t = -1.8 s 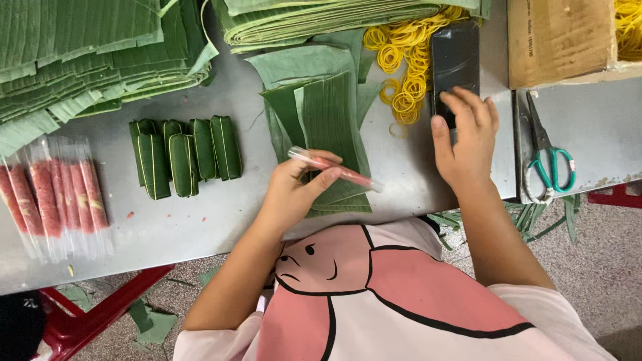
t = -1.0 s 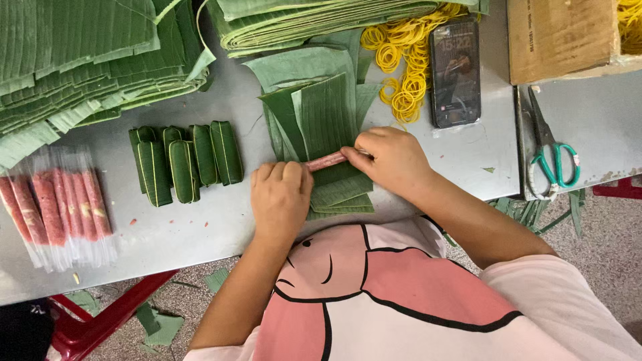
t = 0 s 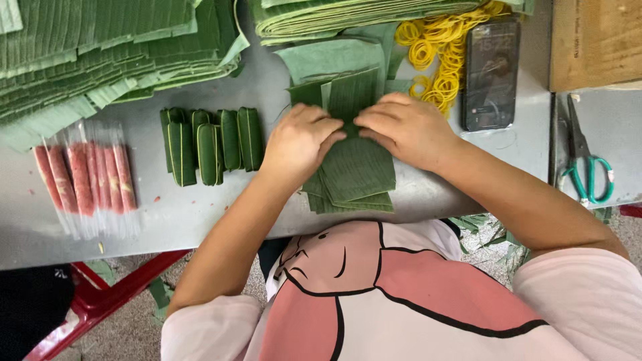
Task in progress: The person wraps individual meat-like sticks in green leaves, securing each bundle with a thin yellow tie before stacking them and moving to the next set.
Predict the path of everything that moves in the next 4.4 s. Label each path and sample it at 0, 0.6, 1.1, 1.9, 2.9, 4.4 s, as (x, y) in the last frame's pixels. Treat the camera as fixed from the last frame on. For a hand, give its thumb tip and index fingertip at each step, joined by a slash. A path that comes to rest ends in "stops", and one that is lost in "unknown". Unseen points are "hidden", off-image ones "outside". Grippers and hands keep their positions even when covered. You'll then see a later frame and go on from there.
banana leaf wrapper: (349, 118) (349, 148) (350, 145) (348, 116) (342, 60) (368, 180)
left hand: (341, 137)/(340, 125) (345, 187)/(348, 177) (345, 168)/(347, 149) (342, 116)/(344, 104) (340, 85)/(334, 48) (388, 223)/(355, 139)
right hand: (363, 139)/(357, 121) (374, 178)/(364, 156) (363, 168)/(359, 144) (368, 124)/(359, 105) (358, 82)/(353, 54) (378, 213)/(360, 161)

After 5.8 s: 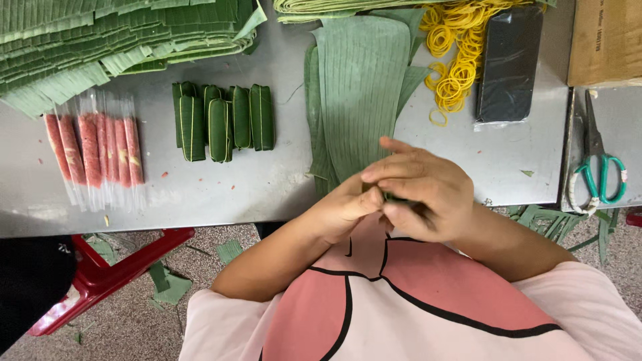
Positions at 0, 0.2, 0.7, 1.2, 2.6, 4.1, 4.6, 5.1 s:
banana leaf wrapper: (396, 199) (391, 205) (392, 200) (392, 184) (296, 109) (235, 156) (221, 107) (228, 111)
yellow rubber band: hidden hidden hidden (435, 125) (345, 155) hidden hidden hidden
left hand: (368, 196)/(411, 185) (374, 204)/(400, 190) (377, 200)/(398, 171) (391, 225)/(369, 146) (297, 128)/(309, 84) (267, 189)/(240, 118) (269, 166)/(248, 123) (356, 51)/(397, 40)
right hand: (386, 199)/(388, 183) (369, 213)/(371, 187) (403, 172)/(392, 173) (429, 139)/(431, 131) (389, 221)/(388, 211) (360, 27)/(367, 27) unknown

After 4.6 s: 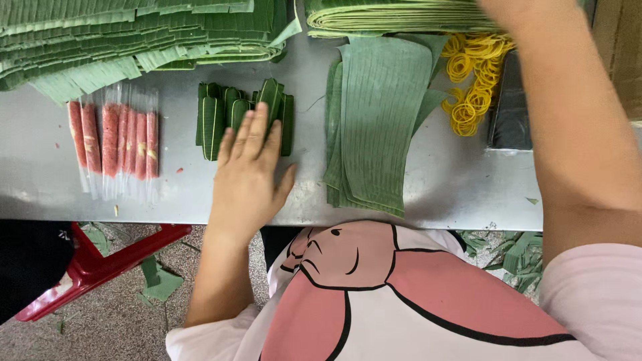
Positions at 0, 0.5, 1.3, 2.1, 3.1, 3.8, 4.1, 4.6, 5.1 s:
large banana leaf wrapper: hidden (489, 66) (305, 76) (482, 88) (442, 54) (602, 56) (409, 84) (534, 63) hidden
torn banana leaf piece: hidden hidden hidden hidden hidden (123, 69) (324, 73) (248, 52) (271, 66)
left hand: (293, 167)/(278, 124) (393, 66)/(425, 61) (261, 67)/(251, 51) (287, 146)/(296, 151) (352, 132)/(379, 128) (166, 54)/(162, 37) (311, 63)/(350, 57) (218, 36)/(204, 29) (314, 49)/(302, 26)

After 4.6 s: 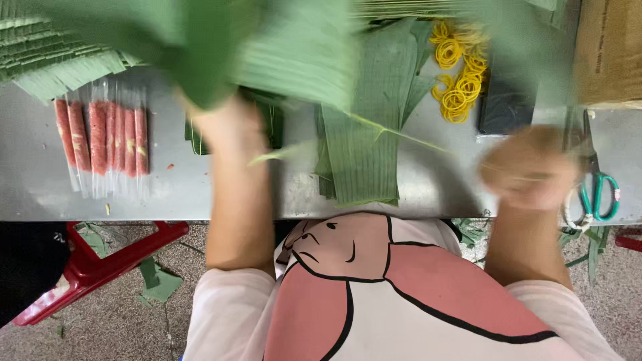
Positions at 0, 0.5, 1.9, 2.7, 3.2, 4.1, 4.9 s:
large banana leaf wrapper: (527, 50) hidden (361, 62) stops
torn banana leaf piece: (231, 45) (252, 60) (290, 72) (290, 66) (485, 128) (408, 171) (358, 118)
left hand: (197, 28)/(184, 21) (297, 40)/(284, 16) (280, 68)/(310, 58) (267, 35)/(291, 23) (405, 172)/(410, 176) (386, 200)/(385, 171) (140, 133)/(128, 122)
right hand: (540, 131)/(519, 149) (475, 104)/(439, 99) (425, 170)/(412, 163) (518, 214)/(510, 224) (516, 138)/(502, 122) (426, 155)/(421, 147) (356, 159)/(339, 144)

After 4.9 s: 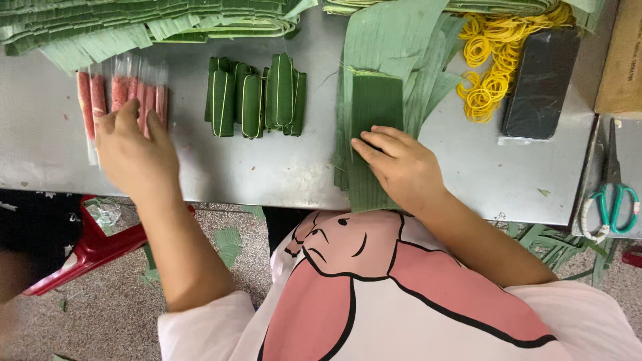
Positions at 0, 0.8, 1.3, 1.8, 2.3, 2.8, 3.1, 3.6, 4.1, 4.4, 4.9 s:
large banana leaf wrapper: (386, 55) (386, 55) (386, 55) (386, 55) (386, 55) (384, 59) (389, 89) (387, 93) (386, 97) (383, 99) (382, 91)
torn banana leaf piece: (377, 115) (375, 122) (380, 116) (382, 119) (378, 111) (371, 104) (374, 156) (375, 153) (377, 144) hidden hidden
pink meat stick in plastic: (160, 110) (127, 130) (375, 150) (377, 148) hidden hidden hidden hidden hidden hidden hidden
left hand: (155, 115)/(144, 103) (134, 132)/(116, 132) (344, 146)/(348, 146) (365, 179)/(364, 147) (365, 151)/(368, 134) (365, 216)/(367, 195) (368, 212)/(373, 199) (366, 181)/(372, 167) (373, 160)/(368, 148) (368, 138)/(362, 124) (371, 120)/(369, 100)
right hand: (372, 157)/(357, 141) (361, 174)/(360, 139) (405, 150)/(399, 167) (395, 177)/(393, 149) (387, 154)/(386, 132) (387, 130)/(383, 108) (391, 193)/(386, 170) (386, 185)/(386, 162) (383, 167)/(381, 144) (382, 141)/(383, 122) (388, 128)/(385, 105)

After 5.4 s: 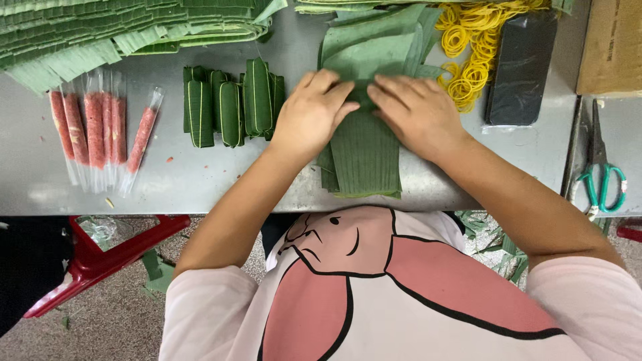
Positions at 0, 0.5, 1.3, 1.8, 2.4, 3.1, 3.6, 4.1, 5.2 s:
large banana leaf wrapper: (361, 85) (358, 82) (386, 124) (393, 136) (405, 170) (421, 189) (403, 156) (406, 153) (377, 127)
left hand: (354, 109)/(350, 83) (349, 106)/(345, 64) (391, 152)/(385, 97) (394, 178)/(393, 104) (388, 170)/(428, 163) (399, 220)/(427, 140) (396, 198)/(396, 113) (406, 199)/(401, 109) (379, 153)/(387, 105)
right hand: (378, 117)/(373, 90) (373, 102)/(366, 70) (386, 174)/(379, 132) (399, 191)/(392, 127) (386, 184)/(393, 151) (435, 146)/(422, 142) (496, 100)/(496, 91) (471, 110)/(474, 105) (379, 181)/(385, 171)

